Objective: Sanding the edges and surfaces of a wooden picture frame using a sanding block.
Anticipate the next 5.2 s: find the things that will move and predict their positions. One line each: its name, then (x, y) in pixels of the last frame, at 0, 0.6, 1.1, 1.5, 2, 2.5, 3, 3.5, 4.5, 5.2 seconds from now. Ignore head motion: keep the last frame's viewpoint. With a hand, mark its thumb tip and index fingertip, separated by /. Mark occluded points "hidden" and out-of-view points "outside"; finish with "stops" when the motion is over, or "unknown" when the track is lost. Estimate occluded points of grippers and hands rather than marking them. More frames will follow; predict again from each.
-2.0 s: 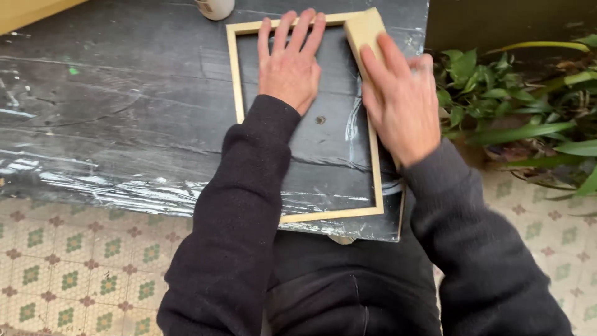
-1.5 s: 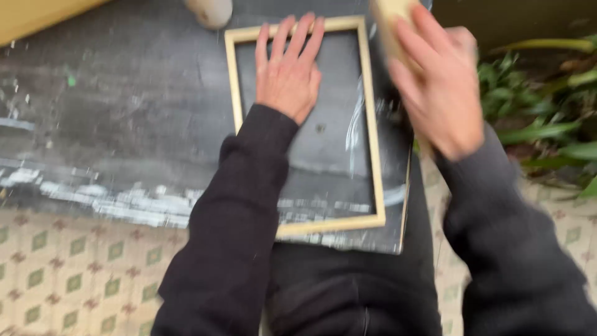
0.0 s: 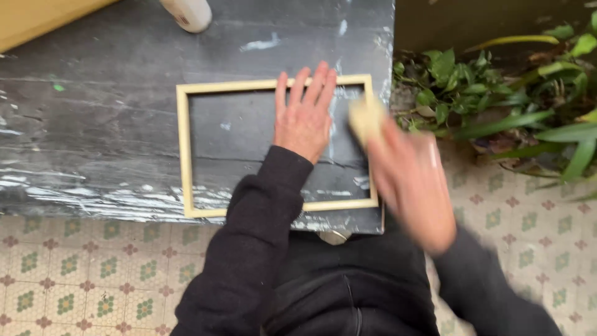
rectangular wooden picture frame: (277, 147) (273, 145) (274, 141) (272, 142) (281, 150) (276, 151) (282, 151) (276, 143) (274, 142) (299, 162)
wooden sanding block: (382, 154) (390, 201) (381, 119) (386, 143) (391, 166) (388, 164) (391, 185) (388, 136) (387, 107) (476, 174)
left hand: (324, 115)/(329, 69) (324, 113)/(329, 65) (324, 117)/(326, 68) (322, 114)/(327, 68) (325, 122)/(330, 75) (326, 124)/(332, 77) (326, 123)/(331, 76) (324, 115)/(331, 69) (321, 115)/(329, 70) (269, 111)/(270, 97)
right hand: (380, 174)/(372, 138) (383, 206)/(376, 174) (375, 156)/(372, 122) (375, 172)/(373, 139) (378, 178)/(376, 145) (379, 187)/(376, 153) (381, 203)/(378, 170) (380, 158)/(375, 124) (385, 135)/(382, 100) (463, 183)/(477, 147)

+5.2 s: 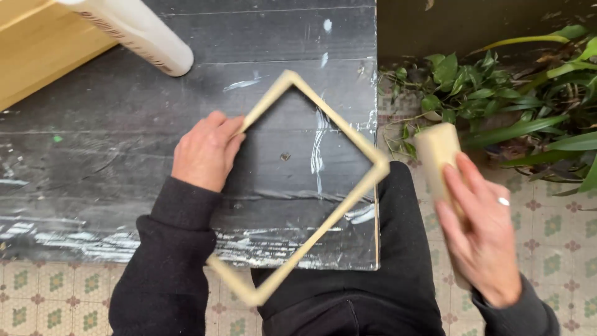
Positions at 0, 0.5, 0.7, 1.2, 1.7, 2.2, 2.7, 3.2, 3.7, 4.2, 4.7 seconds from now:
rectangular wooden picture frame: (272, 187) (282, 181) (284, 173) (283, 174) (287, 171) (278, 173) (286, 173) (284, 171) (282, 170) (286, 171) (286, 175)
wooden sanding block: (450, 196) (362, 131) (357, 221) (355, 268) (352, 256) (336, 197) (349, 150) (343, 210) (334, 150) (346, 249) (344, 235)
left hand: (240, 139)/(240, 125) (286, 107)/(292, 70) (291, 108)/(300, 68) (293, 110)/(298, 72) (290, 108)/(300, 73) (290, 112)/(299, 80) (288, 112)/(300, 78) (291, 105)/(302, 69) (293, 106)/(298, 72) (294, 112)/(301, 77) (288, 112)/(298, 79)
right hand: (438, 206)/(449, 168) (354, 148)/(347, 113) (358, 245)/(343, 208) (347, 274)/(338, 242) (346, 278)/(337, 247) (335, 218)/(324, 189) (341, 180)/(333, 154) (333, 207)/(329, 174) (328, 178)/(327, 149) (334, 249)/(332, 216) (334, 245)/(328, 216)

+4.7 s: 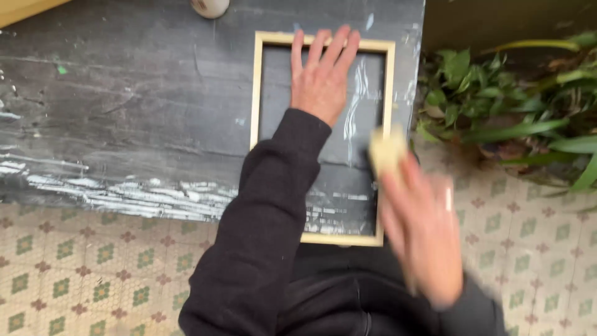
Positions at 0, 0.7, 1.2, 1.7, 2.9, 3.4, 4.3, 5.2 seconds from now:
rectangular wooden picture frame: (319, 138) (317, 139) (310, 134) (318, 135) (324, 151) (309, 146) (288, 136) (284, 138)
wooden sanding block: (399, 194) (403, 177) (397, 126) (401, 154) (527, 184) (489, 174) (407, 173) (409, 167)
left hand: (329, 69)/(348, 31) (332, 66)/(351, 26) (328, 70)/(346, 32) (333, 69)/(353, 26) (319, 58)/(333, 40) (244, 133)/(221, 87) (343, 104)/(351, 51) (342, 101)/(350, 49)
right hand: (384, 206)/(386, 173) (387, 180)/(390, 145) (383, 139)/(386, 103) (392, 172)/(388, 137) (521, 179)/(543, 146) (477, 183)/(495, 142) (396, 194)/(396, 160) (398, 192)/(396, 158)

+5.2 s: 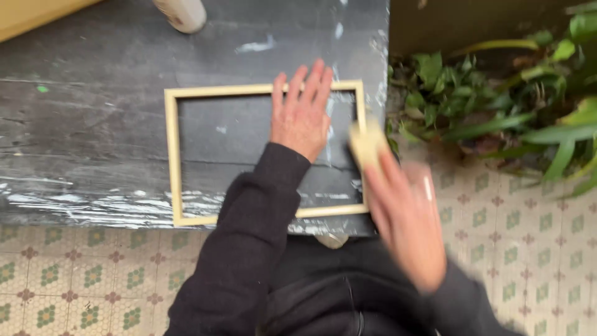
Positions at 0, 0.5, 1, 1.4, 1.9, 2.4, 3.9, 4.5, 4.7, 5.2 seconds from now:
wooden sanding block: (382, 175) (382, 156) (380, 163) (382, 202) (372, 125) (381, 193) (368, 147) (375, 198) (365, 128) (373, 172)
left hand: (322, 114)/(325, 66) (329, 117)/(334, 75) (328, 121)/(330, 75) (328, 118)/(331, 74) (326, 117)/(328, 72) (328, 119)/(327, 69) (318, 119)/(319, 73) (315, 117)/(316, 70) (316, 123)/(318, 78) (315, 120)/(319, 75)
right hand: (374, 199)/(370, 167) (373, 176)/(372, 145) (370, 182)/(370, 152) (368, 204)/(369, 175) (359, 142)/(359, 110) (367, 195)/(366, 162) (361, 172)/(357, 138) (365, 218)/(360, 185) (356, 163)/(353, 131) (365, 199)/(362, 168)

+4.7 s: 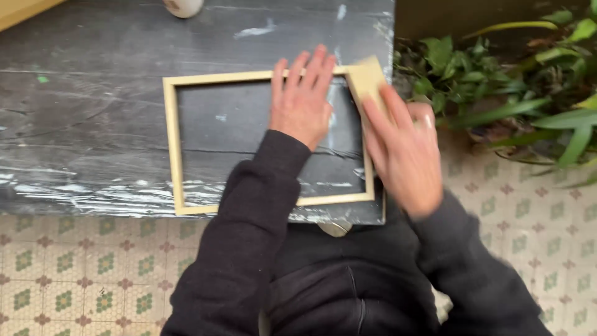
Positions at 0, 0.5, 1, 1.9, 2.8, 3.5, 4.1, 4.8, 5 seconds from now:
rectangular wooden picture frame: (271, 139) (273, 143) (276, 140) (306, 141) (288, 127) (363, 187) (350, 183) (362, 147) (367, 137)
wooden sanding block: (382, 112) (389, 158) (396, 206) (484, 207) (505, 225) (317, 210) (329, 205) (307, 219) (343, 161)
left hand: (329, 108)/(333, 60) (328, 105)/(335, 57) (331, 107)/(336, 59) (278, 111)/(280, 66) (182, 132)/(171, 127) (268, 250)/(228, 252) (261, 249)/(240, 240) (258, 245)/(242, 234) (256, 240)/(243, 229)
right hand: (371, 149)/(370, 115) (379, 186)/(377, 154) (383, 221)/(378, 189) (501, 196)/(503, 170) (543, 205)/(499, 177) (327, 247)/(306, 222) (328, 242)/(301, 217) (339, 243)/(304, 218) (353, 207)/(319, 182)

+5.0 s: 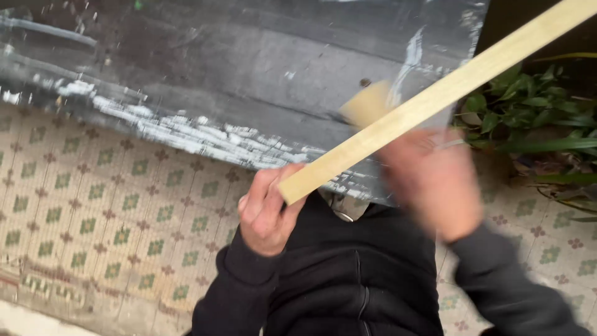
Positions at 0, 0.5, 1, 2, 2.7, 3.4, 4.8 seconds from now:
rectangular wooden picture frame: (429, 105) (437, 119) (411, 117) (359, 64) (368, 61) (367, 60) (371, 64)
wooden sanding block: (392, 135) (454, 134) (427, 151) (439, 125) (485, 99) (389, 130) (350, 172)
left hand: (301, 189)/(294, 172) (300, 189)/(295, 174) (295, 191)/(293, 175) (272, 148)/(268, 132) (273, 142)/(270, 126) (287, 130)/(279, 111) (298, 127)/(283, 102)
right hand: (391, 184)/(366, 151) (440, 166)/(425, 131) (444, 158)/(426, 129) (455, 155)/(445, 116) (463, 137)/(441, 107) (391, 168)/(376, 137) (346, 203)/(336, 174)

